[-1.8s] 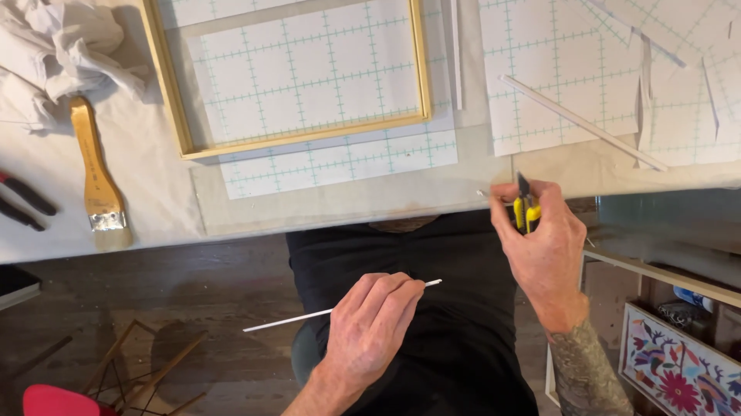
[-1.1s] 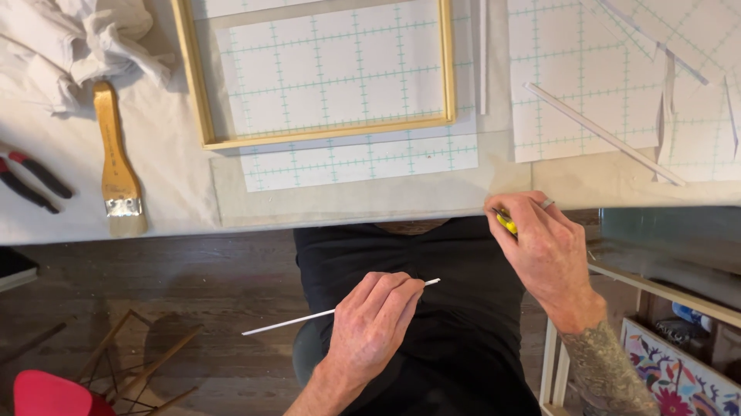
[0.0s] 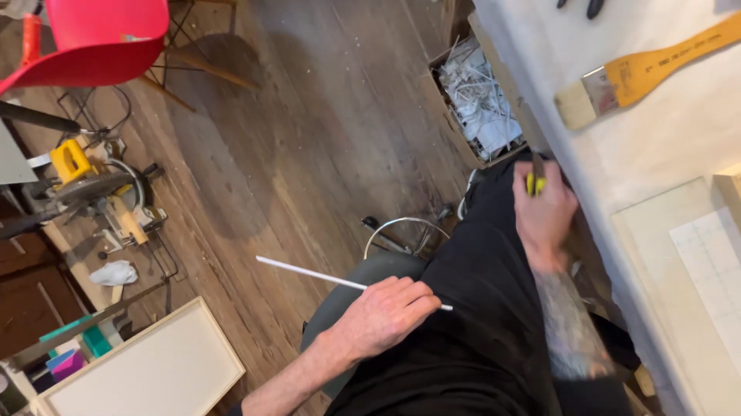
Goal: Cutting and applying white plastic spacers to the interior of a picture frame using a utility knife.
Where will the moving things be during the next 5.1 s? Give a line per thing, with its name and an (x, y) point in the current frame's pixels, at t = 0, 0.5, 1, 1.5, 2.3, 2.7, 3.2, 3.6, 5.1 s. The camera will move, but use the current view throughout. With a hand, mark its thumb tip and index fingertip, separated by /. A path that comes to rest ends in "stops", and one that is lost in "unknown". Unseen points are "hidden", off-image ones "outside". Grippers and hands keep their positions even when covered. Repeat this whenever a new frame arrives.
yellow and black utility knife: (536, 183) outside outside outside outside outside outside outside outside
white plastic spacer strip: (353, 284) (562, 278) outside outside (716, 380) (711, 381) outside outside outside
left hand: (428, 318)/(434, 307) (676, 382)/(706, 374) outside outside (524, 254)/(502, 229) (684, 382)/(721, 377) outside outside (652, 197)/(663, 188)
right hand: (518, 170)/(529, 170) (699, 391)/outside outside outside outside outside outside outside outside

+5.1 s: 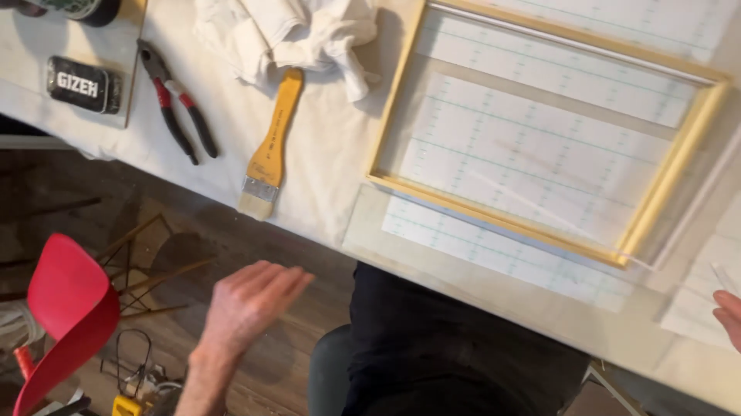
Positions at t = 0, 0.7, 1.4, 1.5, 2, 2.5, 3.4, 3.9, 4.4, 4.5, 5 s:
yellow and black utility knife: outside outside outside outside outside outside outside (700, 381) (573, 396) (571, 403) (568, 391)
white plastic spacer strip: (591, 235) (468, 215) (460, 209) (468, 208) (478, 210) (483, 214) (508, 306) (505, 303) (512, 301) (510, 303) (501, 300)
left hand: (295, 287)/(292, 280) (389, 256)/(406, 224) (406, 222)/(419, 190) (408, 218)/(422, 189) (408, 212)/(429, 192) (411, 214)/(428, 195) (579, 332)/(616, 325) (573, 327)/(612, 323) (574, 324)/(609, 314) (572, 322)/(608, 314) (567, 342)/(598, 328)
right hand: (732, 315)/(724, 307) (584, 250)/(575, 231) (564, 246)/(555, 219) (584, 246)/(584, 222) (602, 261)/(608, 232) (609, 260)/(610, 242) outside (697, 389)/outside (579, 402)/(615, 384) (577, 404)/(613, 386) (574, 395)/(615, 368)

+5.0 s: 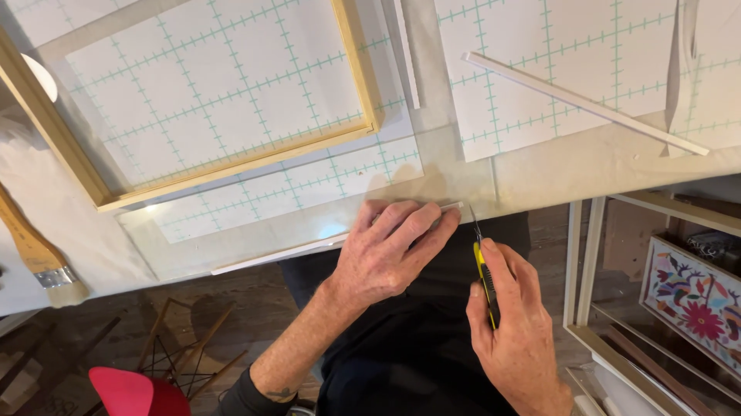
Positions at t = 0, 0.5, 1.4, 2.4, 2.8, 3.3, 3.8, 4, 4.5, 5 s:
yellow and black utility knife: (485, 277) (481, 277) (475, 273) (515, 280) (570, 115) (546, 194) (531, 249) (550, 267) (503, 263) (506, 218)
white plastic spacer strip: (335, 240) (333, 241) (339, 240) (340, 241) (334, 248) (326, 250) (323, 246) (324, 255) (290, 267) (307, 253)
left hand: (433, 240)/(451, 210) (433, 240)/(452, 209) (435, 237)/(453, 210) (433, 237)/(450, 213) (430, 225)/(428, 210) (420, 232)/(424, 216) (412, 240)/(412, 213) (396, 255)/(397, 228) (204, 263)/(141, 232) (218, 272)/(174, 256)
right hand: (475, 285)/(491, 240) (470, 287)/(481, 235) (472, 289)/(479, 235) (505, 296)/(535, 247) (559, 165)/(584, 107) (545, 225)/(558, 168) (488, 260)/(522, 220) (492, 266)/(528, 248) (443, 286)/(469, 258) (446, 237)/(454, 230)

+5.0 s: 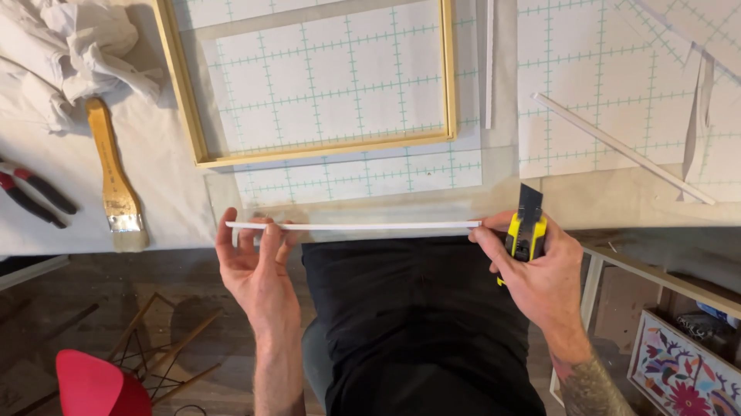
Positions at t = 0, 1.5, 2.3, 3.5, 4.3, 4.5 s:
yellow and black utility knife: (524, 236) (488, 257) (484, 260) (479, 255) stops
white plastic spacer strip: (354, 225) (369, 218) stops
left hand: (270, 229)/(232, 209) (449, 226)/(464, 199) stops
right hand: (480, 231)/(487, 227) (481, 265)/(491, 224) stops

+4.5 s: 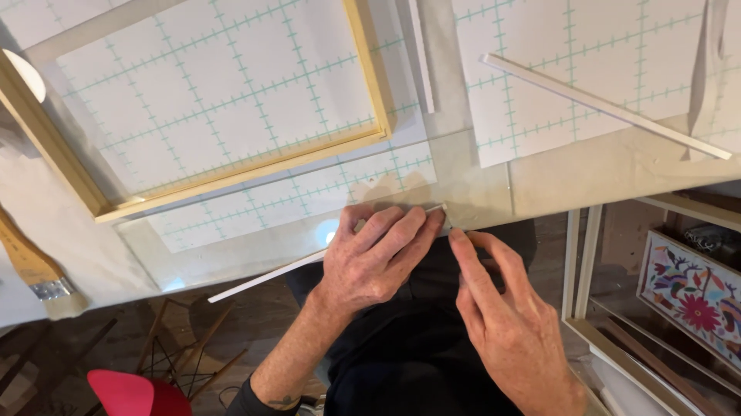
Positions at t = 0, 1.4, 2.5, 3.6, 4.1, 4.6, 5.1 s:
yellow and black utility knife: (461, 268) (463, 261) (475, 259) (482, 267) (490, 270) (496, 279) (525, 131)
white plastic spacer strip: (324, 254) (330, 257) (326, 257) (333, 255) (331, 258) (294, 305) (305, 191)
left hand: (424, 240)/(435, 214) (426, 237)/(439, 214) (427, 237)/(440, 214) (426, 233)/(440, 213) (421, 235)/(433, 219) (405, 289)/(425, 266) (278, 240)/(270, 206)
right hand: (464, 280)/(458, 233) (463, 282)/(466, 232) (461, 288)/(458, 232) (465, 301)/(457, 236) (482, 292)/(495, 236) (454, 262)/(466, 235) (478, 154)/(486, 153)

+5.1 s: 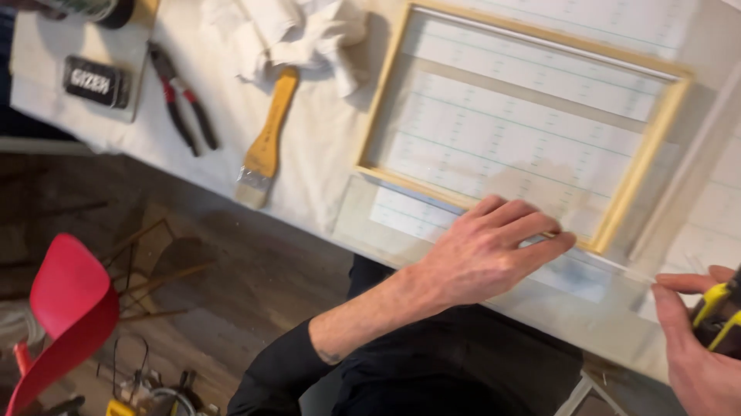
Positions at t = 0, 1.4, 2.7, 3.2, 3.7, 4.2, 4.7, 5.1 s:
yellow and black utility knife: (720, 314) (703, 275) (584, 35) (546, 24) (677, 34) (714, 155) (703, 154) outside
white plastic spacer strip: (538, 238) (520, 200) (460, 212) (460, 212) (397, 147) (463, 77) hidden hidden
light wooden picture frame: (515, 125) (515, 125) (515, 125) (495, 130) (506, 92) (554, 88) (554, 85) (540, 83)
left hand: (533, 259)/(565, 237) (528, 232)/(553, 216) (471, 272)/(459, 221) (482, 262)/(464, 206) (420, 188)/(394, 132) (470, 113)/(456, 61) (465, 95)/(459, 49) (483, 136)/(489, 90)
right hand: (661, 304)/(666, 307) (655, 273)/(693, 245) (577, 60)/(593, 17) (528, 56)/(540, 14) (613, 70)/(639, 44) (652, 151)/(687, 127) (640, 153)/(674, 133) outside

